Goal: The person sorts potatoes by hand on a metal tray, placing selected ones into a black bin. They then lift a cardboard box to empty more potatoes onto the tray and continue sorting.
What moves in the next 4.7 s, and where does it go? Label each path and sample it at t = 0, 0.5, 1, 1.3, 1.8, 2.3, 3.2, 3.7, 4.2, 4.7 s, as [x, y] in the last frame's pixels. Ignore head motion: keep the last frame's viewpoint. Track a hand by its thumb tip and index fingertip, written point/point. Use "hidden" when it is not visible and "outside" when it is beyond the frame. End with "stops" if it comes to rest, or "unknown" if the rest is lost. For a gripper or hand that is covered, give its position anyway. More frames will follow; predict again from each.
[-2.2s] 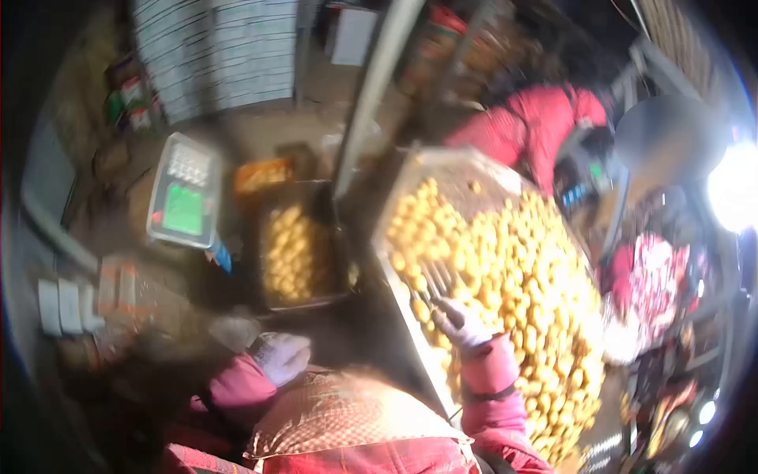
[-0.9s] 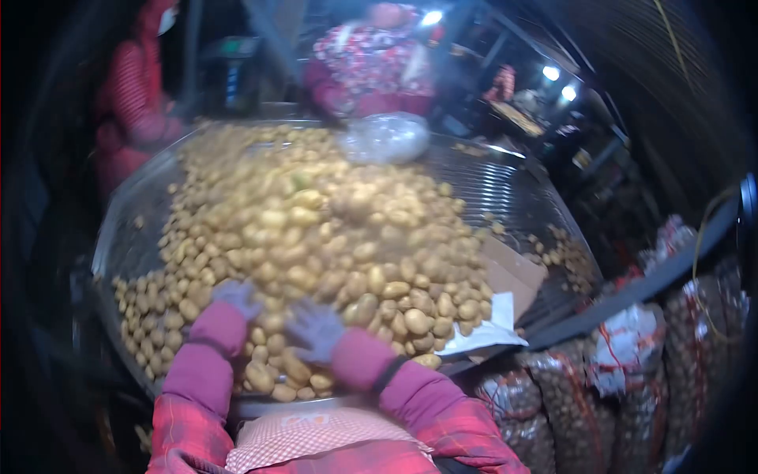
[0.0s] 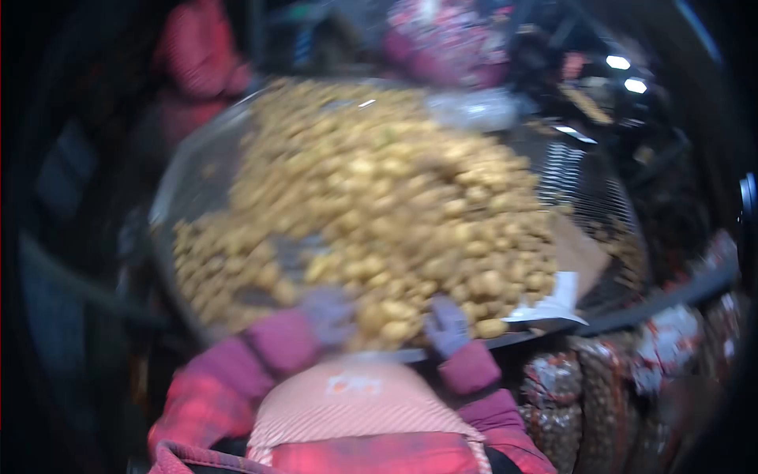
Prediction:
two large yellow potatoes: hidden hidden hidden hidden hidden [216, 296] [219, 306] [228, 302] [268, 298] [221, 308]
left hand: [346, 328]/[346, 304] [358, 344]/[365, 321] [298, 313]/[289, 283] [249, 294]/[235, 265] [254, 338]/[240, 309] [196, 300]/[215, 294] [242, 307]/[226, 284] [252, 303]/[244, 279] [244, 296]/[255, 285] [232, 298]/[234, 272]
right hand: [424, 319]/[429, 301] [406, 346]/[402, 316] [370, 334]/[361, 307] [310, 316]/[302, 293] [336, 295]/[332, 271] [251, 289]/[243, 268] [293, 267]/[291, 246] [272, 292]/[269, 270] [295, 262]/[279, 269] [297, 274]/[295, 265]

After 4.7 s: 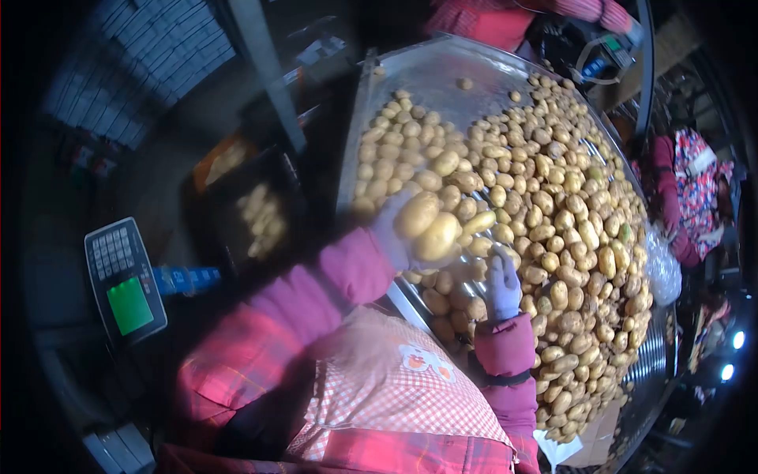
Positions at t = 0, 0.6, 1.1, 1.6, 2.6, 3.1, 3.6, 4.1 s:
two large yellow potatoes: [428, 226] [326, 200] [274, 240] [219, 159] hidden hidden hidden hidden
pair of yellow potatoes: hidden hidden hidden hidden hidden [466, 169] [438, 174] [322, 184]
left hand: [460, 238]/[469, 212] [270, 198]/[301, 184] [232, 234]/[240, 244] [193, 168]/[209, 167] [443, 198]/[438, 170] [467, 176]/[467, 162] [459, 193]/[451, 150] [306, 170]/[334, 159]
right hand: [490, 259]/[491, 247] [390, 229]/[399, 201] [399, 244]/[401, 203] [398, 244]/[406, 201] [466, 304]/[472, 285] [474, 292]/[480, 280] [473, 286]/[477, 274] [474, 285]/[478, 275]

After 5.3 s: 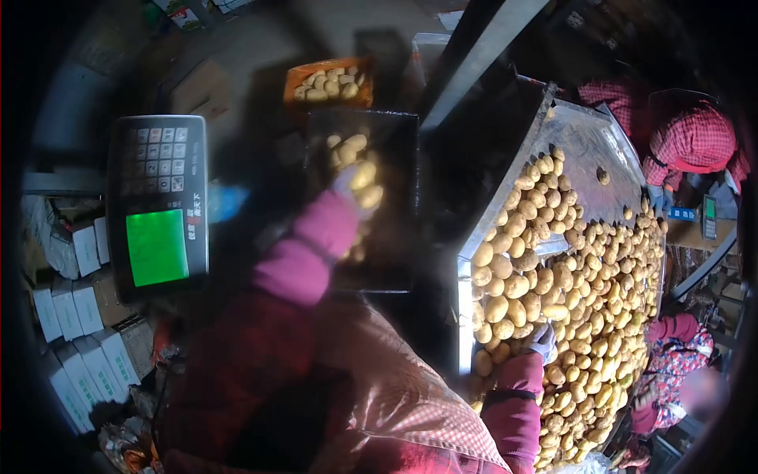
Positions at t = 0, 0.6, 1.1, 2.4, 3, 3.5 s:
pair of yellow potatoes: [366, 185] [363, 167] hidden hidden hidden hidden
pair of oval potatoes: hidden hidden hidden [509, 280] [501, 300] [456, 336]
left hand: [349, 166]/[363, 166] [351, 165]/[358, 163] [404, 123]/[414, 120] [520, 255]/[533, 275] [509, 308]/[521, 279] [473, 330]/[492, 308]
right hand: [542, 323]/[549, 322] [542, 324]/[549, 323] [539, 326]/[543, 327] [536, 301]/[541, 293] [485, 321]/[503, 291] [517, 300]/[530, 285]

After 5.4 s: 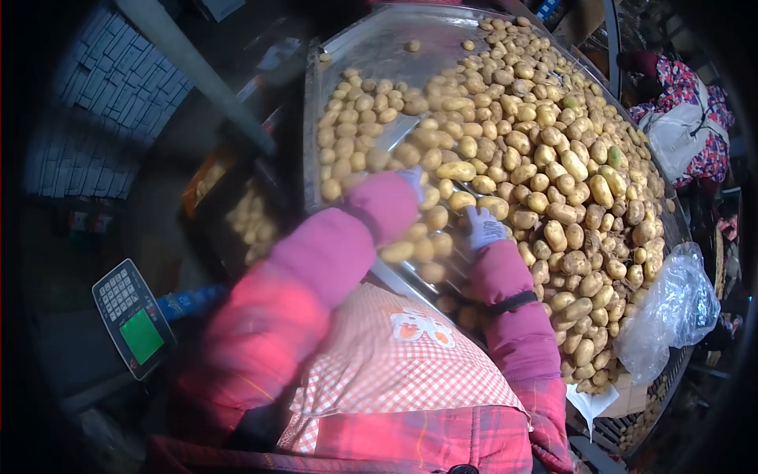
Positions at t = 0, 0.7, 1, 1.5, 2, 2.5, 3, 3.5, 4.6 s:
oval yellow potato: hidden [353, 200] [264, 218] hidden hidden hidden hidden hidden hidden
left hand: [417, 183]/[424, 180] [334, 180]/[370, 172] [247, 206]/[267, 198] [352, 196]/[360, 177] [406, 196]/[414, 179] [396, 186]/[400, 172] [410, 216]/[410, 200] [309, 171]/[311, 166] [249, 157]/[258, 153]
right hand: [460, 232]/[467, 214] [428, 223]/[441, 210] [355, 194]/[362, 171] [454, 251]/[457, 241] [510, 328]/[523, 320] [511, 323]/[519, 317] stops

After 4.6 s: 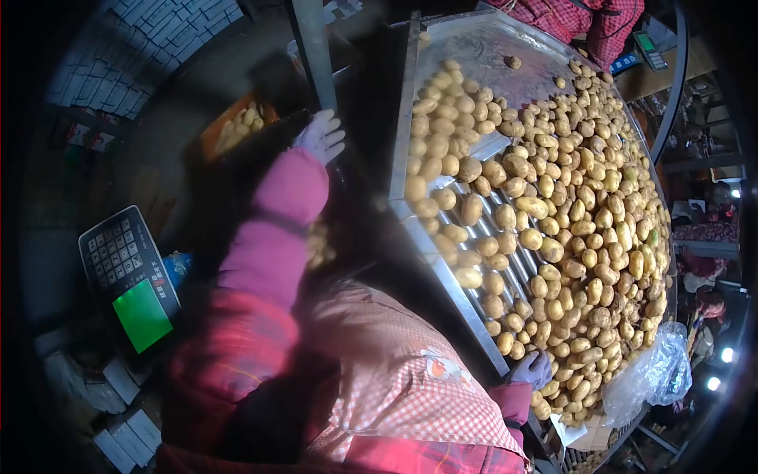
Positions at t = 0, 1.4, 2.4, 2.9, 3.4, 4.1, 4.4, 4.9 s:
brown and yellow potato pair: hidden hidden hidden hidden hidden [470, 190] [376, 174] [283, 209]
left hand: [329, 118]/[337, 116] [453, 196]/[460, 176] [454, 254]/[449, 219] [477, 221]/[487, 211] [532, 271]/[540, 250] [462, 142]/[490, 168] [354, 137]/[386, 149] [263, 202]/[275, 202]
right hand: [536, 353]/[540, 350] [535, 356]/[542, 351] [538, 355]/[543, 352] [538, 356]/[544, 351] [542, 356]/[546, 352] [538, 355]/[543, 352] [535, 355]/[541, 352] [509, 302]/[509, 291]

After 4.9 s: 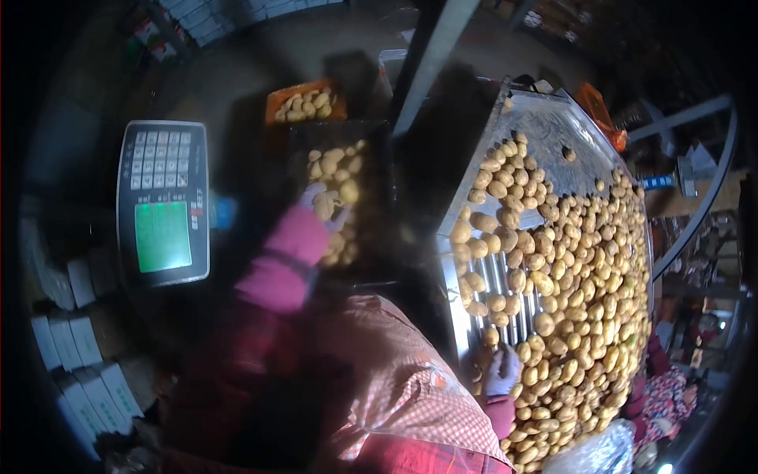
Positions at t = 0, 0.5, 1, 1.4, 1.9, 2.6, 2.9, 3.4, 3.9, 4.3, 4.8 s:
small tan potato: hidden [373, 218] [466, 88] hidden hidden hidden hidden hidden hidden hidden hidden
left hand: [320, 185]/[329, 190] [372, 214]/[376, 204] [465, 90]/[465, 101] [461, 213]/[453, 186] [459, 219]/[446, 196] [470, 220]/[459, 193] [466, 219]/[454, 191] [478, 219]/[463, 192] [499, 214]/[483, 193] [491, 211]/[497, 217] [485, 213]/[504, 228]
right hand: [500, 355]/[502, 345] [480, 340]/[477, 333] [492, 333]/[488, 329] [529, 321]/[527, 314] [525, 253]/[548, 245] [517, 227]/[533, 220] [542, 276]/[558, 262] [502, 285]/[513, 261] [529, 230]/[533, 217] [514, 217]/[516, 192] [549, 249]/[550, 233]

